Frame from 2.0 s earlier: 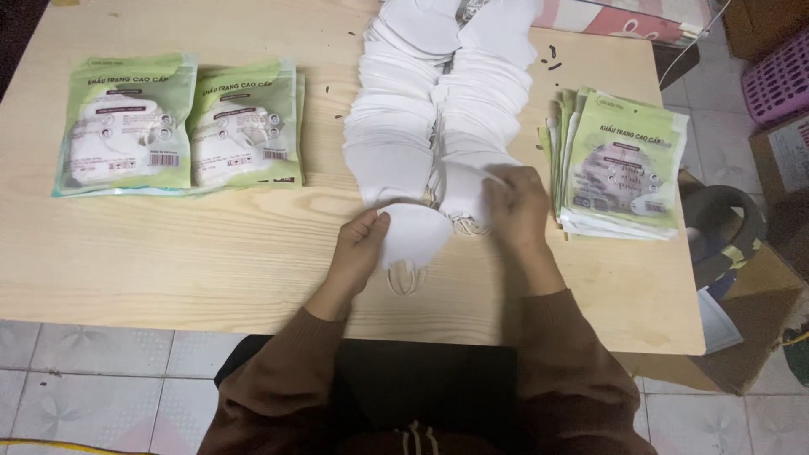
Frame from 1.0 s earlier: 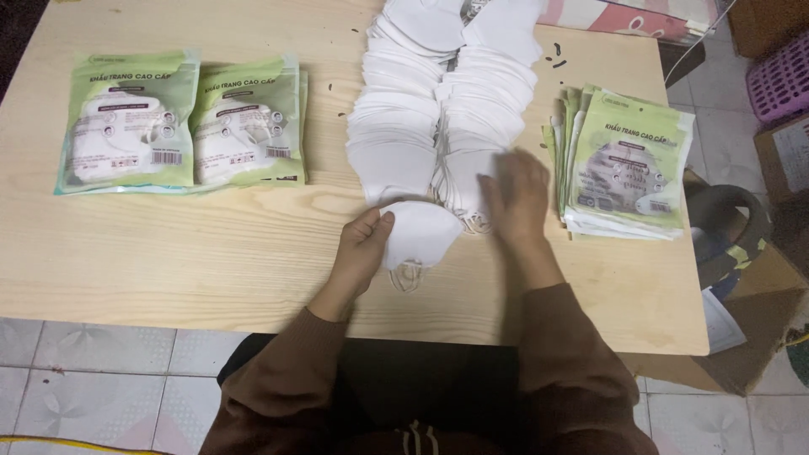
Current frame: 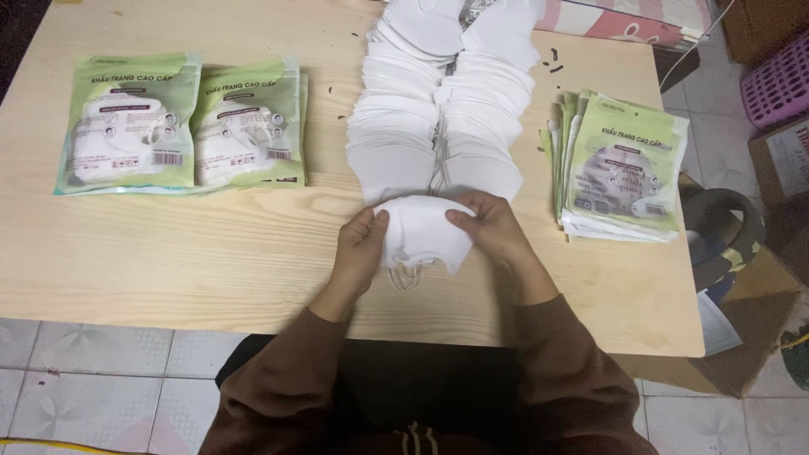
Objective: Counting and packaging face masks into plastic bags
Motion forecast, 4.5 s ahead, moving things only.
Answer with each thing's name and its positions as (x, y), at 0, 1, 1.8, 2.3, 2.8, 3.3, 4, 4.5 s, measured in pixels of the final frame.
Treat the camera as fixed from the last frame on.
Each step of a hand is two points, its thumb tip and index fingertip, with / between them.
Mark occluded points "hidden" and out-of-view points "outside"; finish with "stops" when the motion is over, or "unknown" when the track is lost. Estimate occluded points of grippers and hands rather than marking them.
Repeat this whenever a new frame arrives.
white face mask: hidden hidden hidden (474, 177) (470, 188) (467, 206) (427, 225) (428, 231)
right hand: (443, 210)/(447, 204) (481, 197)/(506, 170) (448, 214)/(457, 209) (479, 180)/(481, 168) (489, 182)/(493, 172) (493, 186)/(496, 176) (439, 209)/(442, 203) (443, 214)/(445, 209)

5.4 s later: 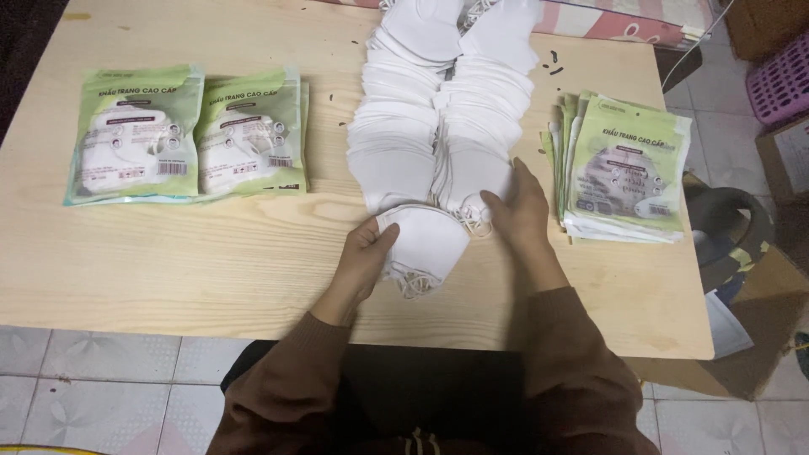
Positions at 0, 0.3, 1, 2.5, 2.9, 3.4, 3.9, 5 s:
white face mask: hidden hidden hidden hidden (478, 171) (472, 181) (461, 212) hidden
left hand: (396, 224)/(403, 215) (394, 224)/(400, 215) (387, 218)/(392, 208) (387, 213)/(394, 208) (389, 217)/(397, 214) (393, 222)/(399, 218) (385, 221)/(395, 221) (391, 231)/(396, 231)
right hand: (483, 194)/(519, 160) (496, 184)/(507, 174) (448, 215)/(453, 211) (460, 208)/(460, 203) (462, 195)/(466, 189) (490, 194)/(508, 176) (480, 196)/(484, 187) (482, 199)/(504, 177)

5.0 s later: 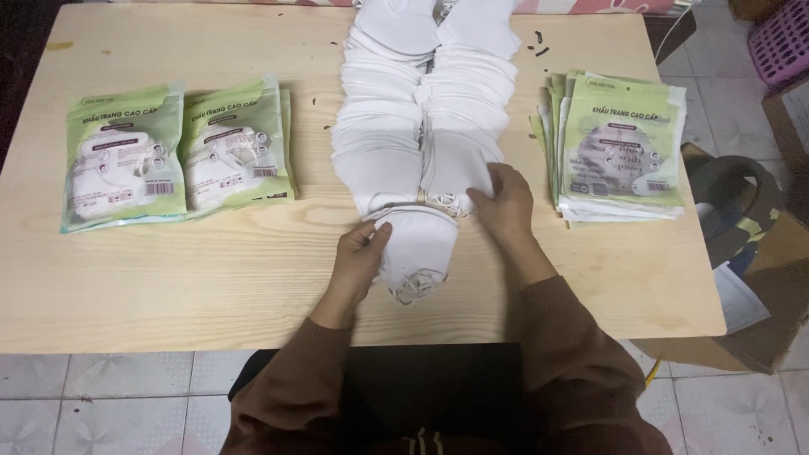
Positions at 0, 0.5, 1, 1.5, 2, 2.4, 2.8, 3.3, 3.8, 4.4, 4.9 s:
bunch of white face masks: (416, 244) (408, 242) (408, 238) (412, 240) (411, 240) (412, 238) (408, 237) (402, 223) (410, 232) (423, 237) (423, 234)
white face mask: (460, 168) (453, 195) (411, 229) hidden hidden hidden hidden hidden hidden hidden hidden
white face mask: hidden hidden (465, 164) (461, 166) (466, 174) (414, 231) hidden hidden hidden hidden hidden
left hand: (381, 230)/(387, 230) (379, 223)/(385, 215) (372, 214)/(381, 204) (376, 221)/(384, 214) (374, 223)/(383, 215) (370, 217)/(381, 211) (378, 222)/(371, 215) (375, 207)/(378, 198) (384, 216)/(384, 209) (395, 215)/(395, 204) (394, 215)/(399, 206)
right hand: (471, 191)/(491, 166) (461, 201)/(470, 189) (416, 232)/(423, 223) (478, 187)/(503, 158) (498, 172)/(500, 167) (437, 217)/(443, 213) (430, 238)/(418, 228) (457, 245)/(441, 233) (443, 252)/(415, 241) (494, 180)/(516, 157) (515, 158)/(526, 153)

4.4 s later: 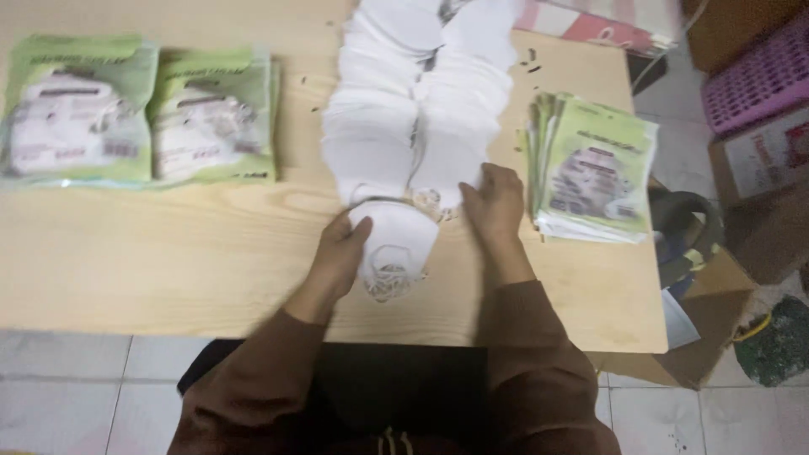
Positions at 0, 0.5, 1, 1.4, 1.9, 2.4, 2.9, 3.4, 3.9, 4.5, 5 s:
bunch of white face masks: (396, 240) (396, 237) (382, 237) (387, 237) (388, 238) (392, 240) (379, 249) (393, 243) stops
white face mask: (453, 164) (456, 158) (384, 231) hidden hidden hidden hidden hidden hidden hidden hidden
white face mask: hidden hidden (434, 159) (434, 159) (437, 165) (436, 168) (422, 199) (398, 235) (403, 230) hidden hidden
left hand: (368, 218)/(367, 206) (367, 218)/(371, 208) (341, 214)/(354, 205) (353, 221)/(357, 209) (353, 225)/(349, 203) (362, 233)/(376, 219) (357, 217)/(372, 216) (352, 220)/(367, 225) (349, 219)/(367, 214) (354, 220)/(366, 216) (362, 215)/(377, 226)
right hand: (464, 186)/(486, 165) (488, 166)/(498, 161) (408, 223)/(416, 216) (426, 186)/(437, 173) (456, 172)/(477, 151) (469, 168)/(476, 168) (445, 175)/(453, 161) (431, 212)/(435, 206) (434, 206)/(438, 200) (445, 180)/(474, 154) (460, 170)/(467, 164)

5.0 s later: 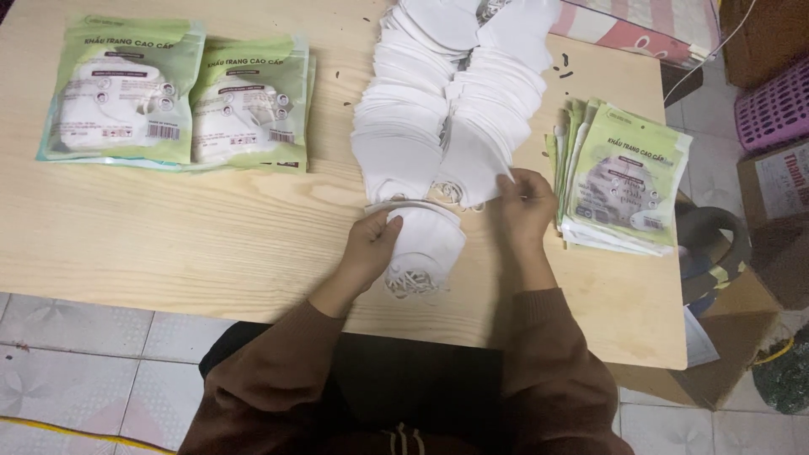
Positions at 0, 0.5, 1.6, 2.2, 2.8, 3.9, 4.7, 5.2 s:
bunch of white face masks: (425, 241) (420, 242) (414, 244) (423, 239) (425, 238) (419, 246) (412, 241) (489, 193)
small bunch of white face masks: hidden hidden hidden hidden hidden hidden (337, 167) (408, 239)
white face mask: (474, 164) (487, 196) (442, 226) (436, 227) (428, 232) hidden hidden hidden
left hand: (399, 206)/(411, 219) (390, 218)/(403, 221) (394, 213)/(404, 208) (394, 214)/(403, 205) (400, 219)/(399, 198) (394, 203)/(410, 218) (312, 168)/(313, 165) (386, 209)/(396, 206)
right hand: (503, 177)/(510, 171) (523, 186)/(534, 173) (471, 212)/(474, 203) (473, 210)/(477, 201) (461, 214)/(466, 210) (480, 204)/(485, 198) (424, 250)/(431, 216) (492, 201)/(513, 175)

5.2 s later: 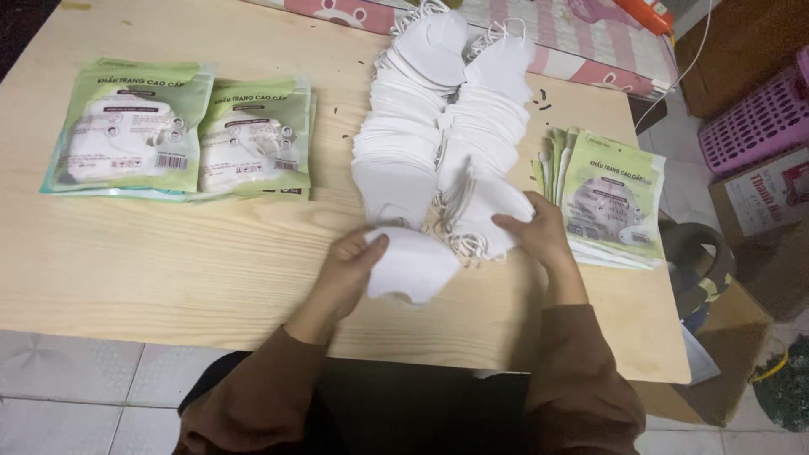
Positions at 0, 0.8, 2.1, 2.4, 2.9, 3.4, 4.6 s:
small bunch of white face masks: (411, 263) (415, 258) (405, 272) (399, 288) (377, 249) (389, 249) (378, 254)
white face mask: hidden hidden hidden (386, 195) (415, 240) (391, 246) hidden
left hand: (388, 234)/(397, 231) (392, 234)/(398, 225) (384, 242)/(395, 240) (382, 250)/(391, 255) (363, 219)/(376, 216) (369, 222)/(383, 216) (363, 222)/(375, 217)
right hand: (488, 225)/(505, 200) (494, 197)/(505, 189) (412, 198)/(413, 182) (401, 205)/(407, 180) (414, 234)/(415, 215) (387, 238)/(396, 231) (413, 234)/(413, 220)

